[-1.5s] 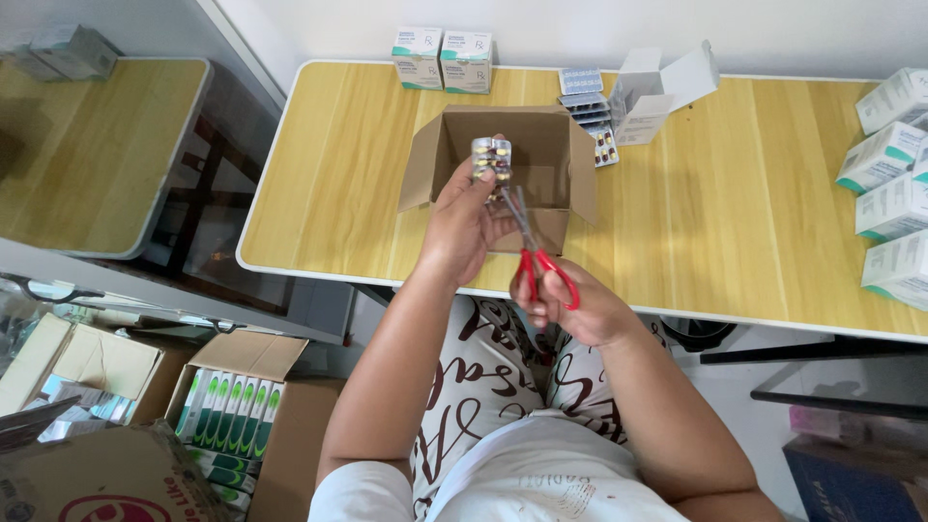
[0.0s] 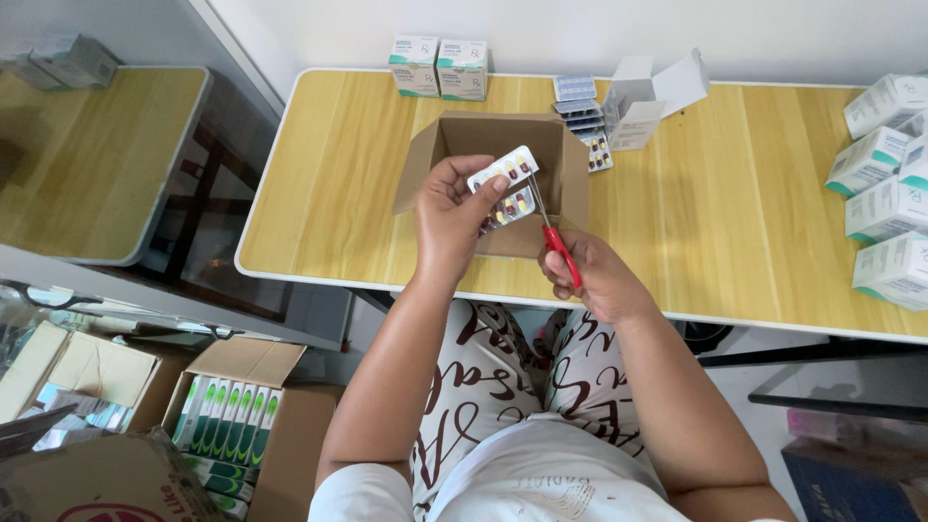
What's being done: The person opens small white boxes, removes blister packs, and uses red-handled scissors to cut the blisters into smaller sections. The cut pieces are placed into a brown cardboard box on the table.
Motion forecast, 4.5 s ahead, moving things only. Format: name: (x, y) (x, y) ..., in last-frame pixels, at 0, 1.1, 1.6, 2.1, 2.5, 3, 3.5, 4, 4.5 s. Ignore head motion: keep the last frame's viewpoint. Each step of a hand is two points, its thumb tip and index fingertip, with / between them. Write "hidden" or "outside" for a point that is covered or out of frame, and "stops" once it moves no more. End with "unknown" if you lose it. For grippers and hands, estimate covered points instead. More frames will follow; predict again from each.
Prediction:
red-handled scissors: (550, 232) (540, 215) (543, 228) (540, 226) stops
left hand: (500, 179)/(491, 161) (504, 171)/(497, 159) (500, 169)/(486, 154) (514, 186)/(503, 166) (510, 186)/(502, 167) (492, 175)/(491, 159) (493, 174)/(495, 192) (504, 181)/(501, 204) (501, 178)/(500, 194)
right hand: (553, 254)/(554, 263) (539, 229)/(560, 250) (559, 237)/(546, 267) (549, 239)/(544, 260) (546, 239)/(544, 257) (537, 244)/(551, 260) (539, 244)/(540, 259) (547, 243)/(542, 261) (539, 242)/(544, 258)

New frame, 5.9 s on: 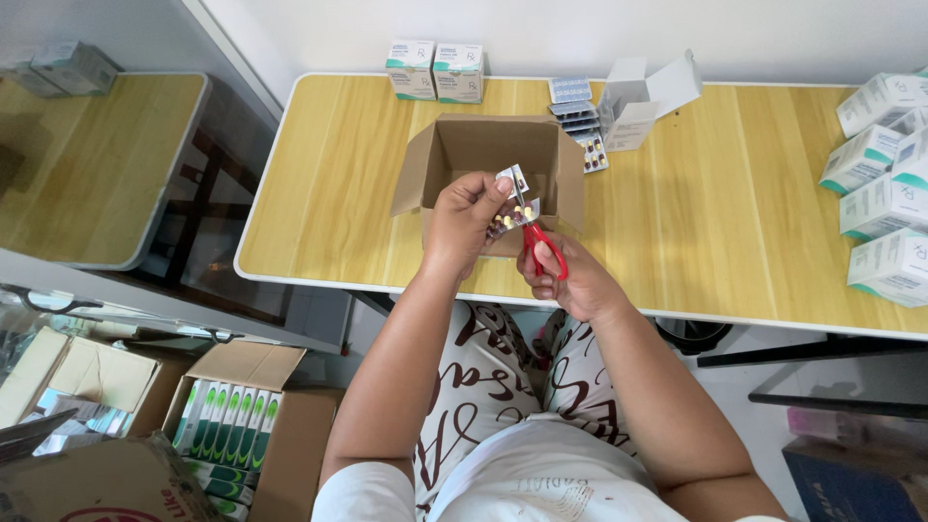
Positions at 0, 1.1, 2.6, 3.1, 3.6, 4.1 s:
red-handled scissors: (531, 229) (543, 218) (539, 242) (539, 235) (546, 230) (551, 233)
capsule blister pack: (513, 202) (528, 218) (519, 195) (519, 189) (517, 183) (499, 171)
left hand: (505, 177)/(505, 199) (528, 181)/(521, 201) (519, 174)/(483, 199) (513, 166)/(495, 182) (506, 195)/(498, 170) (496, 179)/(483, 157)
right hand: (543, 243)/(536, 262) (542, 230)/(552, 253) (547, 257)/(540, 276) (541, 253)/(547, 271) (546, 248)/(557, 265) (567, 244)/(555, 273)

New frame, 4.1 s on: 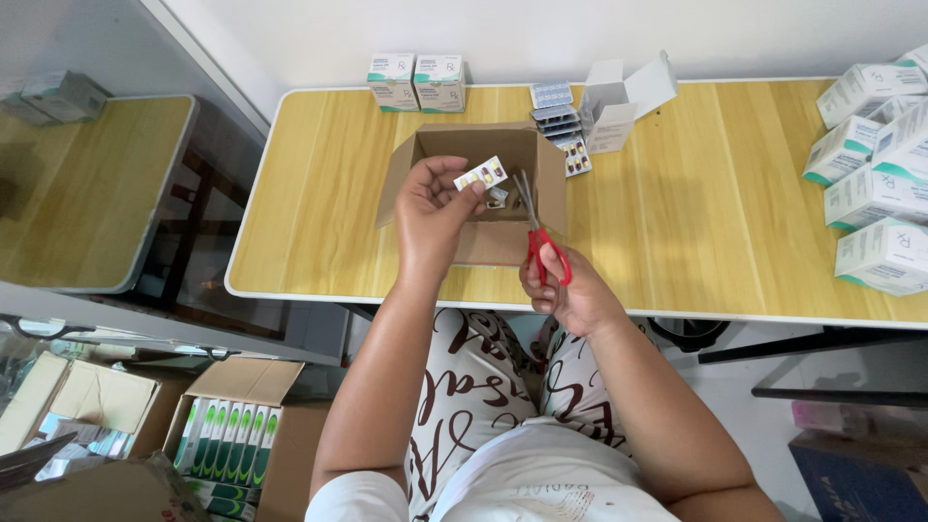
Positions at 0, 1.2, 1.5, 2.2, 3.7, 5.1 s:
red-handled scissors: (536, 235) (525, 232) (529, 232) (517, 240) (515, 245) (517, 231)
capsule blister pack: (481, 177) (493, 188) (478, 180) (493, 193) (487, 189) (491, 181)
left hand: (478, 184)/(465, 164) (494, 195)/(490, 178) (480, 187)/(476, 168) (486, 202)/(486, 182) (486, 195)/(481, 175) (488, 185)/(458, 160)
right hand: (551, 245)/(542, 274) (528, 250)/(543, 267) (540, 244)/(540, 272) (527, 253)/(527, 273) (519, 259)/(520, 270) (516, 245)/(537, 262)

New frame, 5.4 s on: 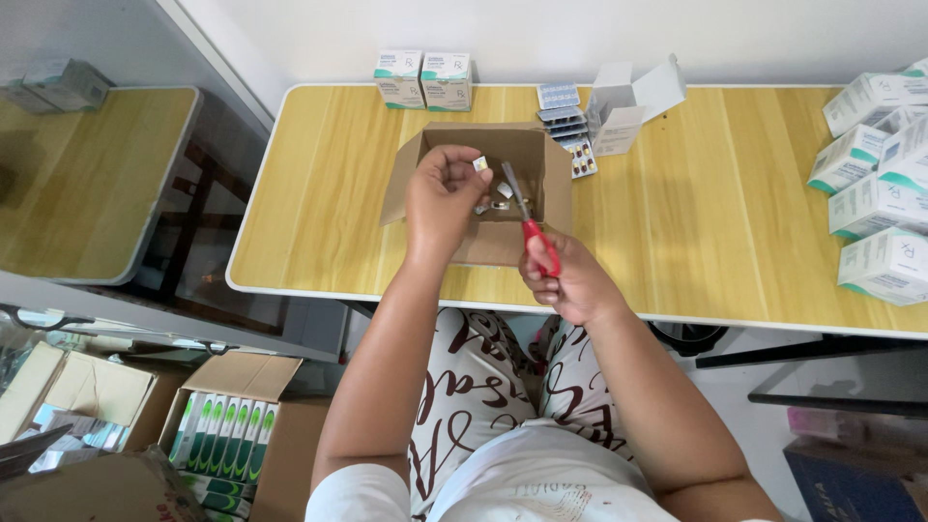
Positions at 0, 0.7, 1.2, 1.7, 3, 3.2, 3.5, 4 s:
red-handled scissors: (529, 226) (627, 161) (638, 156) (657, 154) (628, 201) (593, 257) stops
open brown cardboard box: (478, 190) (483, 197) (478, 205) (432, 162) stops
capsule blister pack: hidden hidden hidden hidden (579, 181) (576, 176) (579, 187) (594, 191)
left hand: (491, 172)/(473, 150) (513, 271)/(502, 266) (497, 267)/(498, 264) (579, 212)/(584, 185) (571, 187)/(575, 180) (570, 189)/(565, 173) (580, 193)/(578, 181) (576, 201)/(582, 194)
right hand: (541, 239)/(543, 262) (613, 180)/(631, 164) (615, 173)/(629, 165) (634, 158)/(642, 173) (616, 210)/(612, 223) (594, 269)/(580, 285) (599, 272)/(582, 284) (607, 268)/(591, 285)

